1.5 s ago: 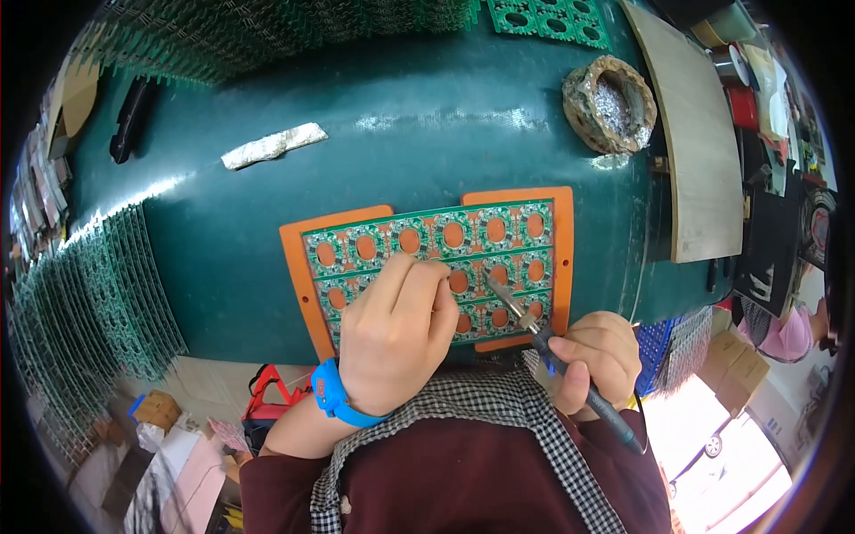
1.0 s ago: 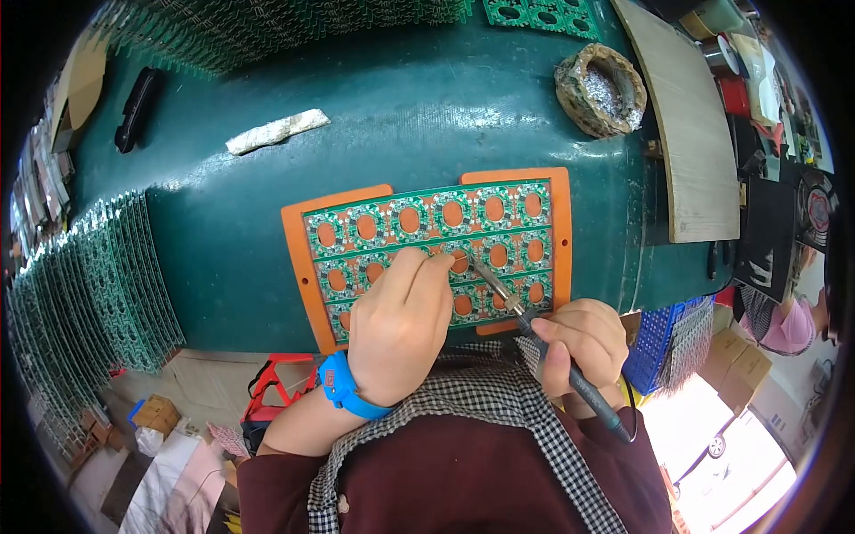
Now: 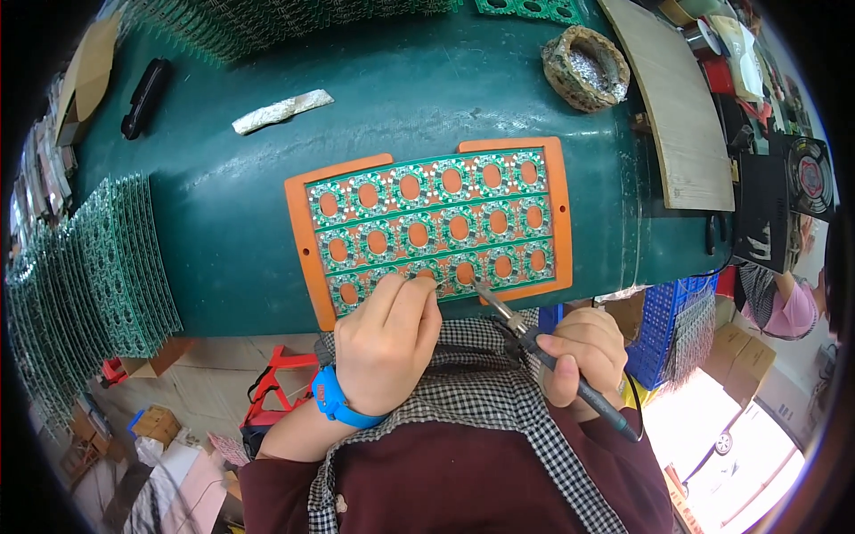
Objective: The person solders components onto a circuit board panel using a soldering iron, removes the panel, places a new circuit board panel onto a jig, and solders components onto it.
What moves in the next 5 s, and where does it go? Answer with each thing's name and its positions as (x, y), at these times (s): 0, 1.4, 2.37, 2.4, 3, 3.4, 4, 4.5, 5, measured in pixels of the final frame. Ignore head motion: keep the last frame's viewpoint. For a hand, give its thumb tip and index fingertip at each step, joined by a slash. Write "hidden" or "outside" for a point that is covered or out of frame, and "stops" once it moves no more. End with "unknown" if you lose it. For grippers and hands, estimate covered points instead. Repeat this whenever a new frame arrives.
soldering iron: (554, 360) (545, 279) (546, 264) (547, 264) (525, 268) (536, 310) (534, 349) (523, 359) (512, 368)
thin solder wire: (444, 284) (432, 203) (439, 198) (440, 197) (421, 189) (422, 226) (427, 266) (435, 275) (414, 290)
left hand: (423, 295)/(428, 285) (417, 227)/(415, 206) (418, 225)/(425, 202) (418, 224)/(425, 201) (403, 218)/(408, 193) (405, 247)/(407, 228) (403, 281)/(408, 270) (411, 289)/(418, 278) (399, 302)/(398, 291)
right hand: (550, 350)/(545, 338) (540, 268)/(536, 252) (544, 256)/(537, 241) (544, 256)/(537, 241) (513, 255)/(509, 239) (530, 299)/(523, 283) (532, 340)/(526, 326) (518, 347)/(512, 334) (506, 357)/(498, 345)

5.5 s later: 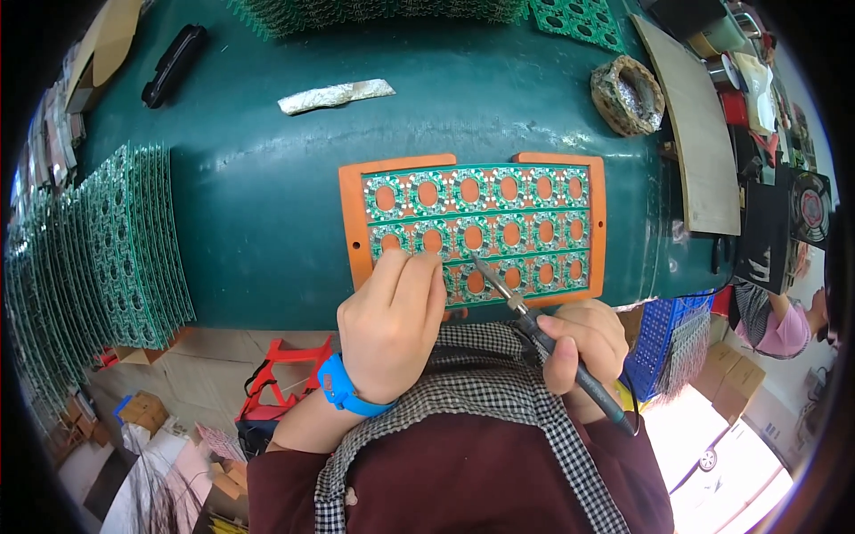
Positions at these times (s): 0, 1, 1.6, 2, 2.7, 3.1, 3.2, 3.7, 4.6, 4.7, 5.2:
soldering iron: (549, 343) (549, 286) (531, 278) (542, 326) (536, 301) (528, 295) (538, 298) (533, 366) (516, 373) (513, 373) (523, 361)
thin solder wire: (449, 258) (452, 204) (437, 192) (437, 234) (428, 241) (423, 244) (429, 252) (443, 283) (417, 296) (421, 295) (398, 270)
left hand: (430, 272)/(433, 262) (436, 223)/(435, 204) (419, 215)/(424, 197) (418, 253)/(420, 235) (412, 263)/(409, 246) (406, 265)/(405, 252) (409, 275)/(410, 260) (414, 297)/(424, 285) (402, 309)/(403, 300) (403, 308)/(405, 300) (382, 284)/(382, 276)
right hand: (552, 335)/(545, 322) (546, 274)/(542, 260) (526, 266)/(520, 248) (541, 316)/(532, 299) (533, 288)/(529, 267) (517, 281)/(519, 261) (529, 294)/(533, 273) (535, 358)/(529, 341) (516, 364)/(510, 352) (511, 362)/(505, 350) (523, 353)/(518, 336)

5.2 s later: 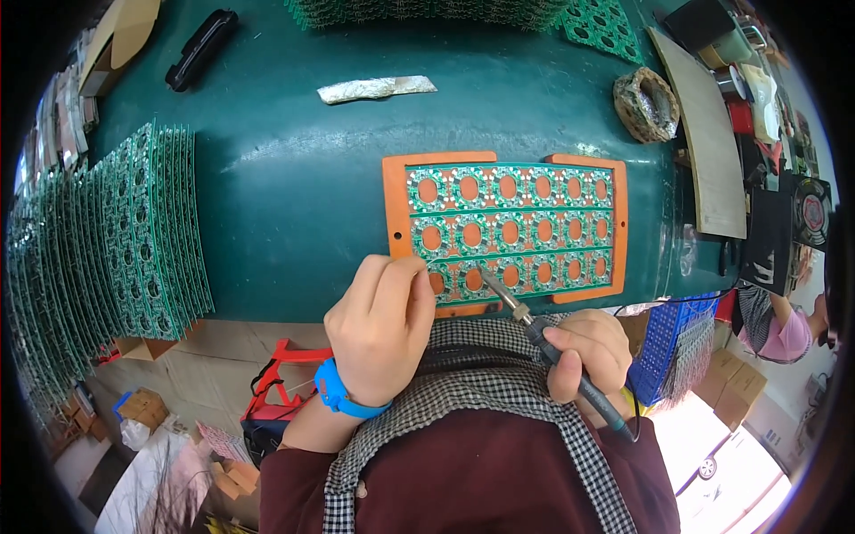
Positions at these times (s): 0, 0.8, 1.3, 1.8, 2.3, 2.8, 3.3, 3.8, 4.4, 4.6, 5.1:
soldering iron: (554, 352) (563, 302) (546, 286) (530, 280) (532, 327) (536, 351) (524, 366) (511, 371) (509, 370) (520, 347) (512, 335)
thin solder wire: (433, 263) (431, 220) (450, 204) (434, 194) (439, 238) (434, 255) (443, 280) (419, 292) (420, 290) (409, 270) (420, 248)
left hand: (415, 277)/(418, 268) (421, 240)/(421, 224) (433, 223)/(435, 207) (417, 219)/(423, 195) (417, 262)/(422, 243) (413, 279)/(417, 256) (425, 299)/(429, 283) (400, 306)/(404, 296) (400, 304)/(402, 295) (396, 284)/(392, 276) (405, 262)/(402, 252)
right hand: (554, 344)/(549, 328) (557, 294)/(554, 278) (540, 273)/(535, 256) (519, 265)/(513, 245) (533, 320)/(524, 305) (535, 340)/(527, 326) (521, 353)/(513, 341) (509, 358)/(499, 347) (509, 357)/(500, 346) (519, 339)/(514, 323) (504, 320)/(497, 304)

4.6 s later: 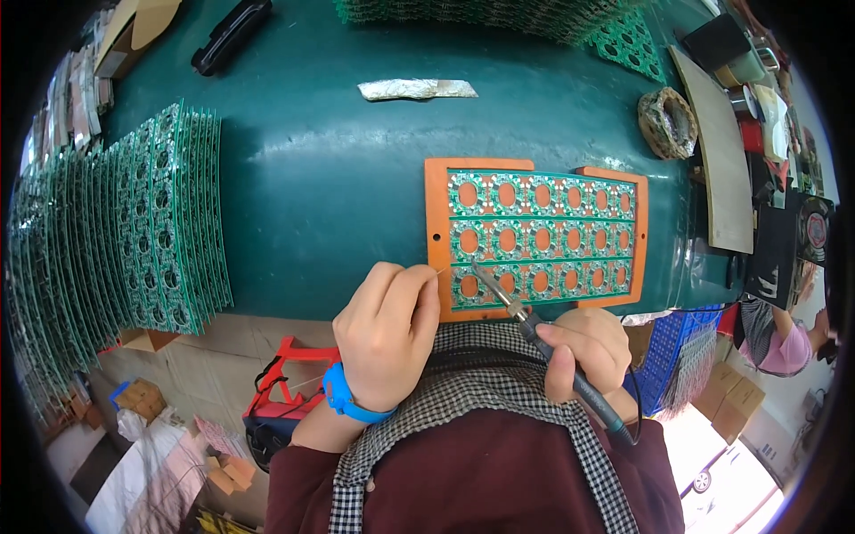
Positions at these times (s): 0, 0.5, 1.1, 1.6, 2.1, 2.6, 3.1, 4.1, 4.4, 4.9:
soldering iron: (550, 351) (544, 340) (550, 296) (632, 280) (691, 225) (658, 27) (670, 44) (779, 231) (712, 256) (656, 290)
thin solder wire: (444, 271) (456, 250) (452, 210) (447, 243) (460, 252) hidden hidden hidden hidden hidden
green circuit board panel: (548, 239) (548, 239) (548, 239) (548, 239) (552, 240) (563, 241) (132, 251) (157, 224) stops
green circuit board panel: (625, 44) (625, 44) (625, 44) (625, 44) (625, 44) (625, 44) (628, 24) (652, 229) (601, 220) (550, 240)
left hand: (429, 285)/(427, 276) (440, 263)/(439, 253) (433, 223)/(436, 213) (440, 238)/(438, 228) (447, 244)/(438, 250) (447, 254)/(422, 241) (177, 318)/(173, 343) (177, 302)/(172, 317) (168, 317)/(168, 325) (413, 290)/(417, 272)
right hand: (549, 343)/(546, 328) (536, 324)/(531, 309) (539, 280)/(539, 263) (641, 268)/(634, 252) (661, 216)/(684, 192) (662, 42)/(654, 23) (660, 42)/(669, 28) (741, 228)/(757, 238) (669, 277)/(681, 277) (627, 300)/(632, 292)

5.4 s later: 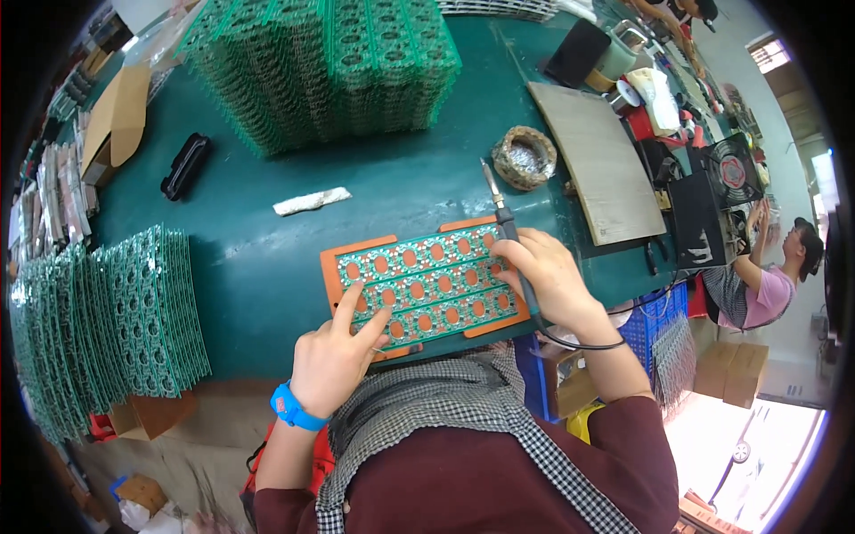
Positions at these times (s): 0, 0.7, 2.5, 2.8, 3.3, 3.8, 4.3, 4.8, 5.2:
soldering iron: (513, 243) (639, 221) (553, 275) (674, 311) hidden hidden hidden (651, 276) (597, 284)
grey wooden board: (601, 160) (598, 147) (420, 295) (595, 209) (605, 162) (604, 165) (610, 172) (601, 176) (601, 176)
left hand: (375, 342)/(377, 317) (326, 354)/(312, 332) (312, 332)/(301, 303) (303, 337)/(308, 305) (178, 418)/(192, 412) (180, 372)/(189, 374) (214, 398)/(236, 393) (231, 338)/(244, 326) (255, 193)/(256, 182)
right hand: (501, 276)/(494, 252) (631, 201)/(644, 214) (545, 284)/(552, 274) (665, 296)/(674, 289) (633, 184)/(640, 183) (648, 189)/(660, 188) (657, 247)/(671, 248) (641, 264)/(648, 259) (610, 317)/(592, 267)

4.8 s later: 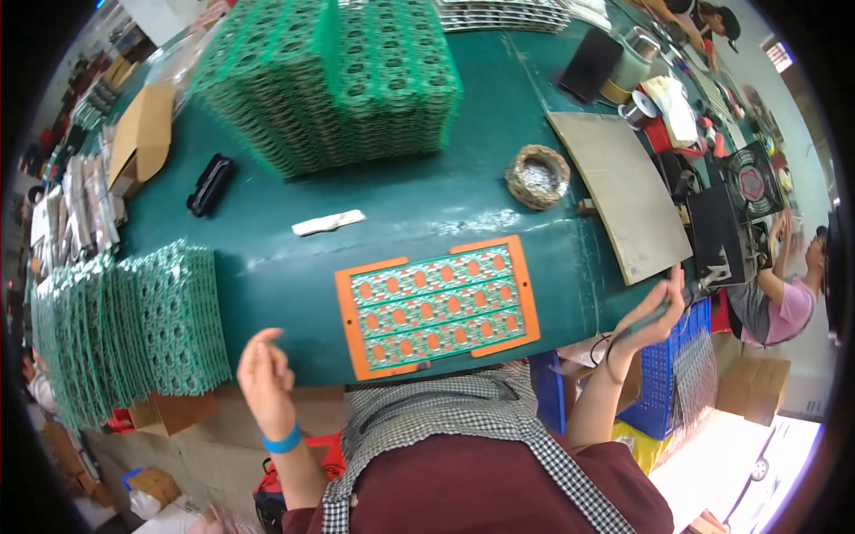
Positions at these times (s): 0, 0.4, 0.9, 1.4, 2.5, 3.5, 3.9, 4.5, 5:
soldering iron: (672, 296) (614, 305) (581, 306) (572, 305) (584, 336) (579, 313) (585, 341) (576, 339) (588, 357)
thin solder wire: hidden hidden (488, 269) (497, 263) (497, 294) (498, 295) (498, 295) (501, 294) (503, 316)
left hand: (255, 340)/(268, 330) (274, 214)/(275, 203) (470, 282)/(477, 264) (477, 283)/(489, 263) (475, 314)/(487, 296) (484, 313)/(495, 287) (486, 312)/(491, 299) (485, 309)/(491, 300) (486, 325)/(492, 318)
right hand: (662, 284)/(669, 279) (623, 339)/(610, 286) (575, 304)/(576, 289) (564, 297)/(563, 290) (580, 333)/(578, 323) (569, 306)/(569, 293) (578, 332)/(579, 323) (562, 331)/(563, 321) (581, 347)/(578, 340)

